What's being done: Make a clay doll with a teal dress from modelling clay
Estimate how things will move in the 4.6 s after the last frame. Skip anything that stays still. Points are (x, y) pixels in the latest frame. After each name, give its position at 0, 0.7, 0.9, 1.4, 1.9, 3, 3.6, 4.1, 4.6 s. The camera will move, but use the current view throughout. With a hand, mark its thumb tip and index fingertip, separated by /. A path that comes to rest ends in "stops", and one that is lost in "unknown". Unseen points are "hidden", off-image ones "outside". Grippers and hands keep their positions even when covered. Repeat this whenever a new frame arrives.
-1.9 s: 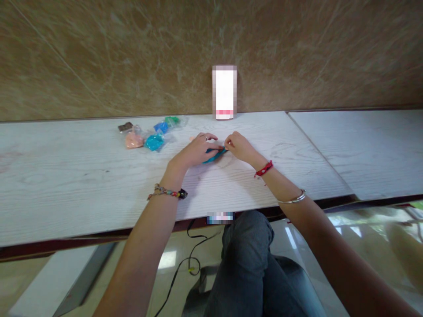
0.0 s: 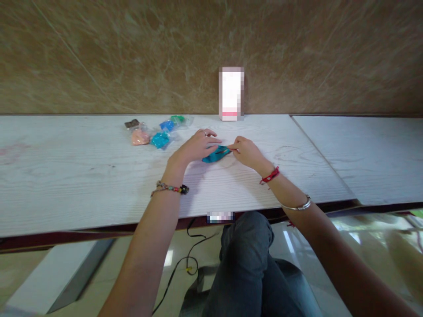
left hand: (217, 146)/(221, 144) (206, 151)/(209, 146) (210, 150)/(212, 145) (205, 144)/(208, 143) (166, 126)/(170, 121) (167, 144)/(166, 136) (169, 145)/(168, 137) stops
right hand: (234, 149)/(226, 149) (223, 155)/(215, 151) (221, 151)/(216, 150) (230, 147)/(227, 141) (220, 122)/(214, 122) (169, 133)/(164, 133) (171, 140)/(174, 141) (170, 143)/(175, 144) (172, 140)/(177, 142)

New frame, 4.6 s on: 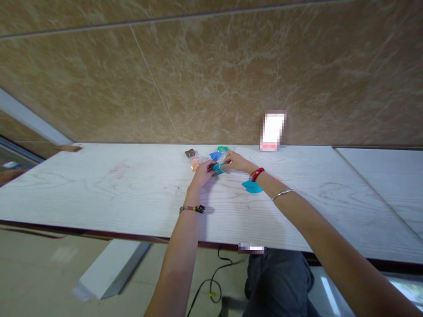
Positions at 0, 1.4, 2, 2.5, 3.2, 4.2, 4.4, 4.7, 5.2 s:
plastic bag of teal clay: (217, 168) (212, 161) (211, 163) (213, 165) (216, 165) (213, 163) stops
small piece of teal clay: hidden (283, 172) hidden hidden (225, 153) (269, 169) (279, 172) (295, 178) (294, 180)
left hand: (216, 173)/(218, 165) (224, 165)/(222, 157) (212, 166)/(213, 160) (214, 168)/(214, 161) (214, 166)/(215, 161) (249, 169)/(255, 167) (249, 166)/(255, 165) (240, 160)/(246, 160) (239, 161)/(244, 163)
right hand: (222, 167)/(226, 169) (285, 175)/(280, 177) (245, 162)/(245, 162) (220, 165)/(218, 167) (224, 155)/(225, 158) (290, 179)/(286, 180) (294, 178)/(288, 178) stops

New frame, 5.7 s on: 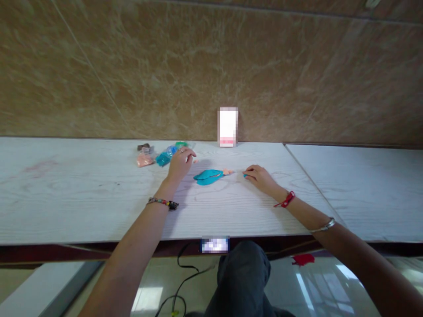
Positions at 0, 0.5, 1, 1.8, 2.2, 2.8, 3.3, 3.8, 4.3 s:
small piece of teal clay: (246, 176) (246, 175) (249, 173) (251, 172) hidden hidden hidden (258, 178) (257, 174)
left hand: (190, 156)/(196, 158) (227, 158)/(234, 160) (231, 164)/(235, 166) (229, 161)/(232, 165) (229, 161)/(233, 165) (230, 161)/(232, 165) (229, 162)/(232, 167) stops
right hand: (244, 176)/(240, 175) (246, 176)/(240, 174) (247, 176)/(242, 175) (250, 176)/(242, 174) (253, 177)/(243, 174) (254, 178)/(244, 175) (256, 179)/(246, 175) (257, 179)/(248, 172) (255, 177)/(251, 173)

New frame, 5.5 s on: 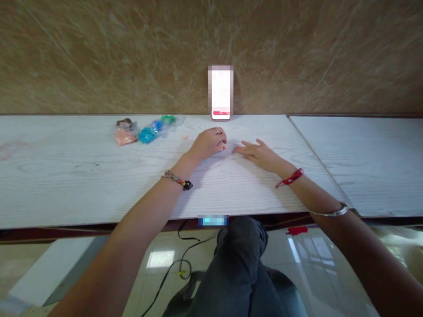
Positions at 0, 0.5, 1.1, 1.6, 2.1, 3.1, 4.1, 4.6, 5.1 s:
small piece of teal clay: hidden hidden hidden (250, 154) (241, 154) (241, 156) hidden hidden (242, 156)
left hand: (220, 140)/(224, 144) (212, 134)/(217, 138) (212, 133)/(217, 138) (213, 134)/(218, 138) (214, 134)/(219, 139) (214, 135)/(218, 139) (209, 132)/(214, 136) stops
right hand: (247, 157)/(235, 156) (243, 162)/(231, 159) (247, 158)/(236, 156) (250, 159)/(240, 154) (242, 157)/(235, 153) (242, 164)/(232, 158) (240, 161)/(231, 156) (239, 164)/(231, 160) (242, 158)/(233, 154)

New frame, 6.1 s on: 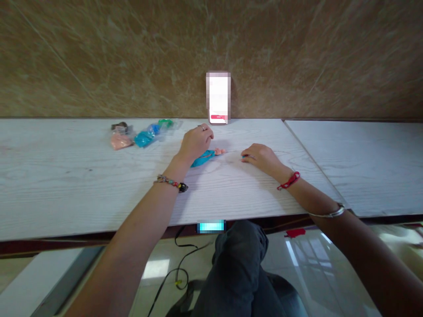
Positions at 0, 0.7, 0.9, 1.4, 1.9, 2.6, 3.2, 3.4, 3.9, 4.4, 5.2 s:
small piece of teal clay: (245, 157) (246, 157) (244, 159) (248, 167) (243, 165) (243, 165) (242, 165) (242, 165) (241, 159) stops
right hand: (243, 159)/(241, 158) (246, 161)/(238, 155) (246, 163)/(236, 157) (249, 174)/(240, 163) (247, 177)/(239, 164) (240, 176)/(232, 165) (246, 184)/(235, 171) (247, 176)/(239, 161) (245, 171)/(241, 158) (245, 168)/(240, 156) (243, 165)/(240, 152)

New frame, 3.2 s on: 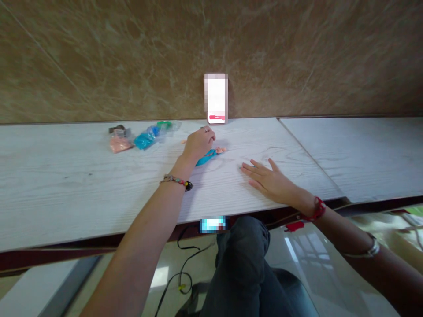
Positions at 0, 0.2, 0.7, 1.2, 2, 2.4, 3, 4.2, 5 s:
left hand: (210, 138)/(214, 142) (209, 138)/(214, 142) (209, 138)/(213, 142) (209, 138)/(213, 142) (209, 138)/(213, 142) (210, 138)/(214, 142) (210, 138)/(214, 142) (224, 146)/(230, 148) (237, 161)/(245, 159)
right hand: (248, 179)/(237, 169) (249, 172)/(240, 159) (247, 168)/(241, 156) (246, 165)/(240, 154) (244, 162)/(240, 150) (237, 168)/(232, 157) (238, 166)/(233, 155) (250, 168)/(243, 158) (253, 165)/(247, 157)

